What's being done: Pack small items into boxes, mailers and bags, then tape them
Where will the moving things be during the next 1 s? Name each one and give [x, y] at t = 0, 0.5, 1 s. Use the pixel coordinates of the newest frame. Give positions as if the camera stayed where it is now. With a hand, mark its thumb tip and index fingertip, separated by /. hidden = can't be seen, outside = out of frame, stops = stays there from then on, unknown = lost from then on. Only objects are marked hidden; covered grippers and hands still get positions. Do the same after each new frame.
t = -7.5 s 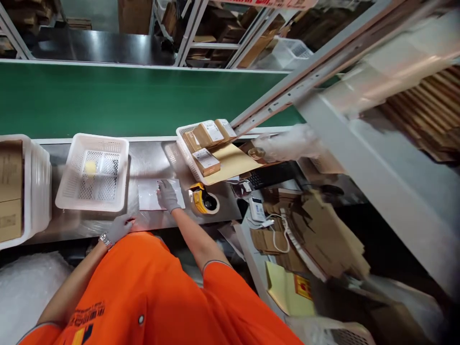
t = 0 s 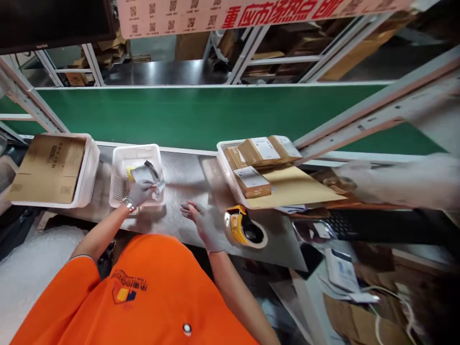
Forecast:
white plastic mailer bag: [147, 177] [185, 194] [214, 187]
left hand: [156, 187]/[157, 190] [198, 228]/[201, 223] [159, 201]/[156, 198]
right hand: [189, 204]/[186, 203] [210, 207]/[209, 213] [226, 196]/[219, 200]

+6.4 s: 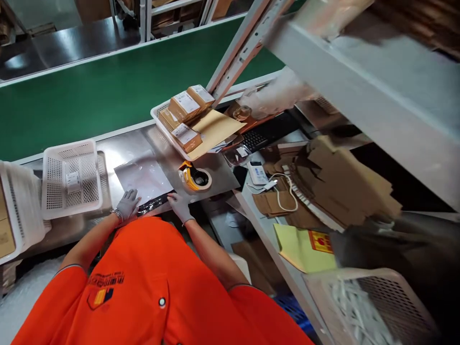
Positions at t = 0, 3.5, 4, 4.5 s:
white plastic mailer bag: [144, 182] [144, 184] [152, 189] [155, 191]
left hand: [137, 209]/[140, 198] [144, 199]/[149, 191] [129, 214]/[135, 203] [137, 217]/[144, 209]

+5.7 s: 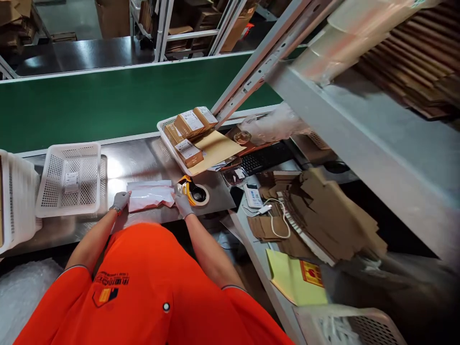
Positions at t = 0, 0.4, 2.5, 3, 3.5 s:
white shipping label: [71, 181] [71, 181] hidden [148, 181] [170, 191]
left hand: [131, 191]/[125, 200] [137, 196]/[137, 194] unknown

